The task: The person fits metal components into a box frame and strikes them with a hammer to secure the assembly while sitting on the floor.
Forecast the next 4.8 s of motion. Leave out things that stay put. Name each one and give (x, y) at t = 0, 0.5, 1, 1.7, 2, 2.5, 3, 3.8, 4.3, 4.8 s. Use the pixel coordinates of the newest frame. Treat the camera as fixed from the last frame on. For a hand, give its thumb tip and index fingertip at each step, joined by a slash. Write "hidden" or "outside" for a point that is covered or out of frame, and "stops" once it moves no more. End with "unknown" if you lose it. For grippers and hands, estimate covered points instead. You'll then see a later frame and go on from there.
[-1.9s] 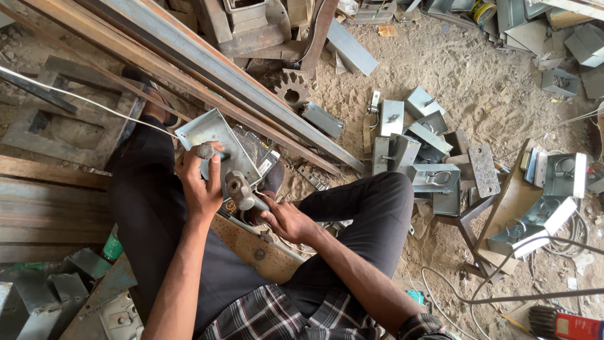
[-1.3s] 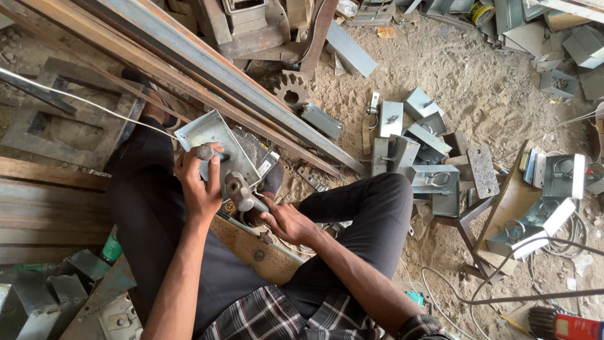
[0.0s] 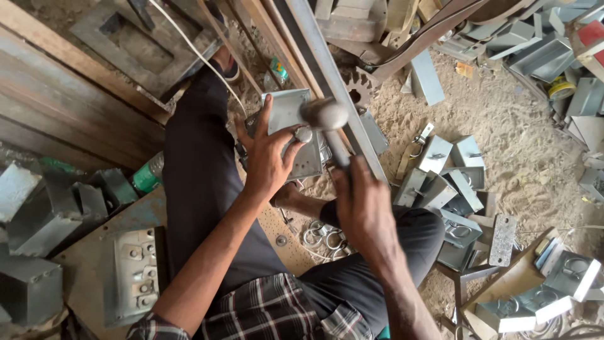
ball-peen hammer: (335, 144) (348, 153) (366, 150) (329, 162) (328, 165) (327, 165) (327, 162) (325, 161) (329, 165) (328, 166)
steel punch with round head: (301, 136) (299, 142) (292, 129) (284, 139) (281, 138) (284, 142) (284, 151) (292, 134) (164, 120) (162, 171)
left hand: (303, 142)/(300, 130) (302, 142)/(295, 132) (306, 135)/(294, 119) (299, 134)/(270, 87) (292, 132)/(268, 89) (295, 132)/(286, 96) (301, 133)/(296, 96) (308, 125)/(311, 99) (189, 110)/(185, 120) (170, 175)/(154, 159)
right hand: (348, 169)/(354, 160) (353, 173)/(362, 157) (361, 172)/(348, 173) (309, 178)/(312, 170) (309, 174)/(311, 168) (306, 176)/(315, 163) (306, 177)/(315, 164) (306, 174)/(318, 163) (310, 175)/(322, 168) (312, 171)/(321, 165)

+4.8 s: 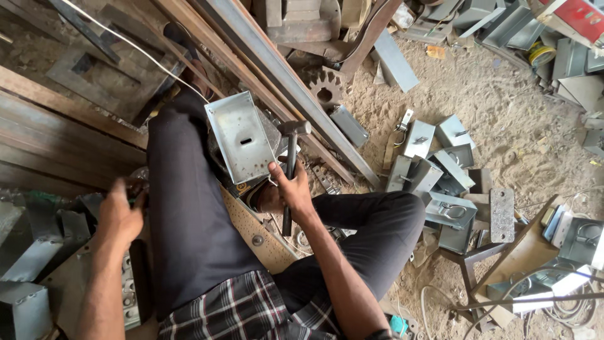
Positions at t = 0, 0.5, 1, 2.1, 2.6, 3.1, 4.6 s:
ball-peen hammer: (292, 159) (295, 154) (292, 160) (326, 127) (278, 113) (278, 111) (294, 146)
galvanized metal box with slot: (241, 138) (241, 134) (238, 140) (231, 135) (231, 139) (230, 130) (238, 134)
left hand: (143, 190)/(127, 178) (130, 204)/(131, 189) (236, 146)/(209, 125) (245, 145)/(226, 116) (250, 146)/(227, 118) (247, 141)/(230, 117) (255, 145)/(234, 116)
right hand: (272, 165)/(289, 160) (274, 165)/(291, 162) (272, 169)/(292, 164) (321, 147)/(339, 116) (282, 136)/(279, 98) (283, 145)/(286, 111) (295, 170)/(302, 137)

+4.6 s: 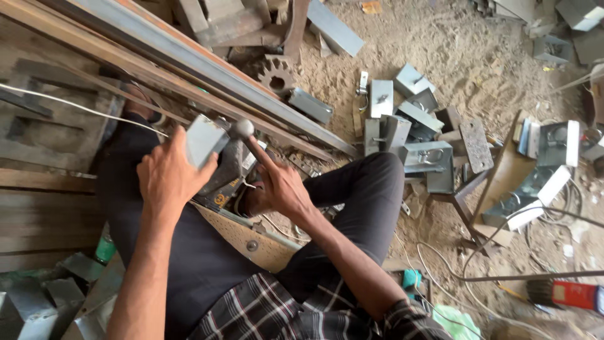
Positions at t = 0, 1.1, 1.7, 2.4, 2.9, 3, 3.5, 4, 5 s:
ball-peen hammer: (252, 146) (241, 138) (217, 151) (216, 161) (211, 150) (215, 142) (208, 121) (218, 150) (235, 170)
left hand: (214, 157)/(182, 134) (165, 136)/(166, 114) (166, 134)/(166, 112) (164, 134)/(172, 120) (162, 135)/(170, 118) (163, 133)/(167, 115) (165, 133)/(173, 120) (161, 137)/(169, 122) (178, 153)/(166, 119)
right hand: (261, 169)/(256, 135) (251, 157)/(247, 132) (236, 178)/(220, 143) (239, 187)/(219, 156) (235, 176)/(212, 139) (241, 178)/(213, 136) (239, 159)/(211, 112) (242, 175)/(221, 137) (246, 184)/(238, 152)

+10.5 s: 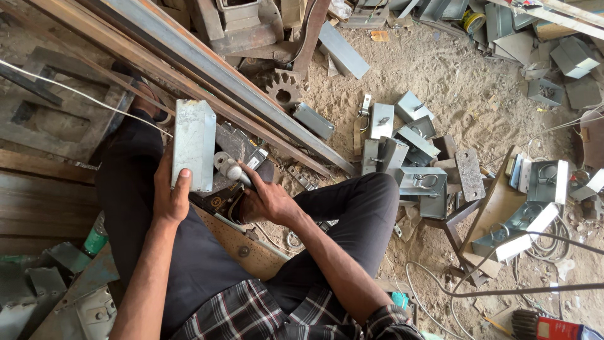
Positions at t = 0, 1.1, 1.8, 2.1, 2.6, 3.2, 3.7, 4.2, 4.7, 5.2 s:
left hand: (185, 170)/(179, 132) (186, 171)/(178, 133) (185, 171)/(178, 132) (186, 171)/(178, 132) (184, 172)/(179, 133) (183, 171)/(178, 133) (182, 171)/(177, 133) (181, 171)/(177, 133) (179, 170)/(176, 133) (145, 133)/(138, 96)

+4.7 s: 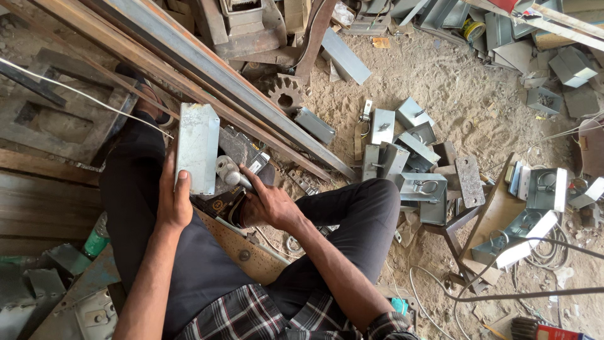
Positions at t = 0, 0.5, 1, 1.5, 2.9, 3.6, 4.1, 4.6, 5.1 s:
ball-peen hammer: (242, 181) (239, 177) (239, 179) (237, 177) (240, 181) (254, 173) (267, 138) (222, 120) (253, 142)
galvanized metal box with slot: (196, 149) (197, 146) (188, 156) (155, 142) (197, 149) (195, 145) (187, 152) (189, 151) (200, 170)
left hand: (184, 172)/(182, 135) (151, 135)/(145, 99) (162, 135)/(175, 141) (150, 174)/(121, 141) (193, 130)/(186, 145) (187, 127)/(181, 152) (185, 132)/(184, 162) (186, 135)/(186, 161) (218, 165)/(188, 129)
right hand: (247, 196)/(246, 164) (247, 194)/(245, 160) (247, 193)/(244, 160) (245, 194)/(242, 162) (248, 197)/(244, 162) (260, 194)/(253, 165) (273, 167)/(271, 129) (234, 154)/(219, 108) (257, 162)/(266, 134)

